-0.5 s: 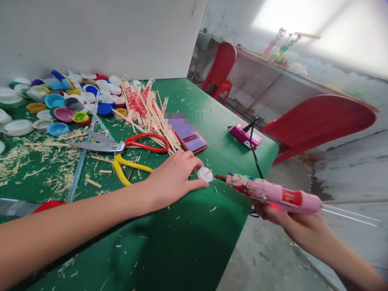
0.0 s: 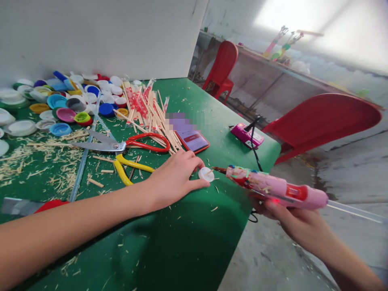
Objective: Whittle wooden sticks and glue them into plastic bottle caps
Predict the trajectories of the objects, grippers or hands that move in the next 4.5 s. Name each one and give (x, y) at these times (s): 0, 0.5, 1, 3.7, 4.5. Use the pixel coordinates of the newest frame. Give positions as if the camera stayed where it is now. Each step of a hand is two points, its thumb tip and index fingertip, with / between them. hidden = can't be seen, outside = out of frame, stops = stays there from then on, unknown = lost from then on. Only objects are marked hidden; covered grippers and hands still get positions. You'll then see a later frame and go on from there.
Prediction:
pink hot glue gun: (276, 193) (277, 192) (247, 158) (197, 130) (197, 130)
red utility knife: (44, 207) (44, 207) (44, 207) (44, 207) (98, 149)
left hand: (211, 183)/(202, 175) (211, 182)/(202, 175) (211, 181)/(203, 173) outside outside

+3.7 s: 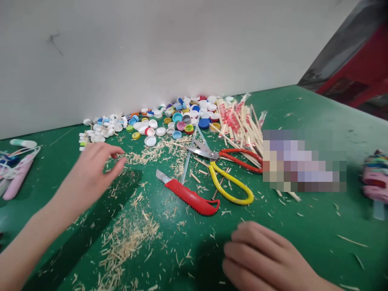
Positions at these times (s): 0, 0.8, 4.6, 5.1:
red utility knife: (188, 196) (218, 161) hidden hidden
left hand: (124, 161)/(124, 156) (161, 170)/(163, 164) (151, 181)/(154, 183) (152, 181)/(153, 184)
right hand: (235, 258)/(215, 253) (232, 172)/(228, 164) unknown

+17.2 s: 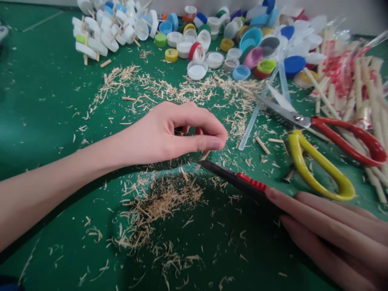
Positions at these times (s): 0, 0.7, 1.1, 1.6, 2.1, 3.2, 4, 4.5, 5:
red utility knife: (255, 187) (251, 190) (254, 189) (254, 187) (251, 192) (249, 189) (257, 186) (252, 190) (262, 191)
right hand: (293, 215)/(278, 192) (292, 214)/(281, 193) (295, 212)/(287, 193) (294, 217)/(280, 192) (292, 213)/(281, 191) (293, 214)/(277, 191) (293, 210)/(281, 189) (289, 212)/(273, 190) (302, 218)/(283, 195)

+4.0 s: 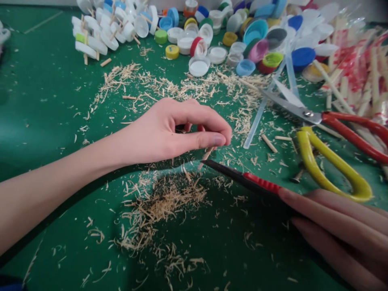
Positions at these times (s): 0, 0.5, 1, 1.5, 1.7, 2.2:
right hand: (303, 212)/(291, 191) (299, 215)/(282, 191) (313, 220)/(293, 196) (312, 224)/(287, 198) (310, 225)/(289, 199) (303, 221)/(285, 195)

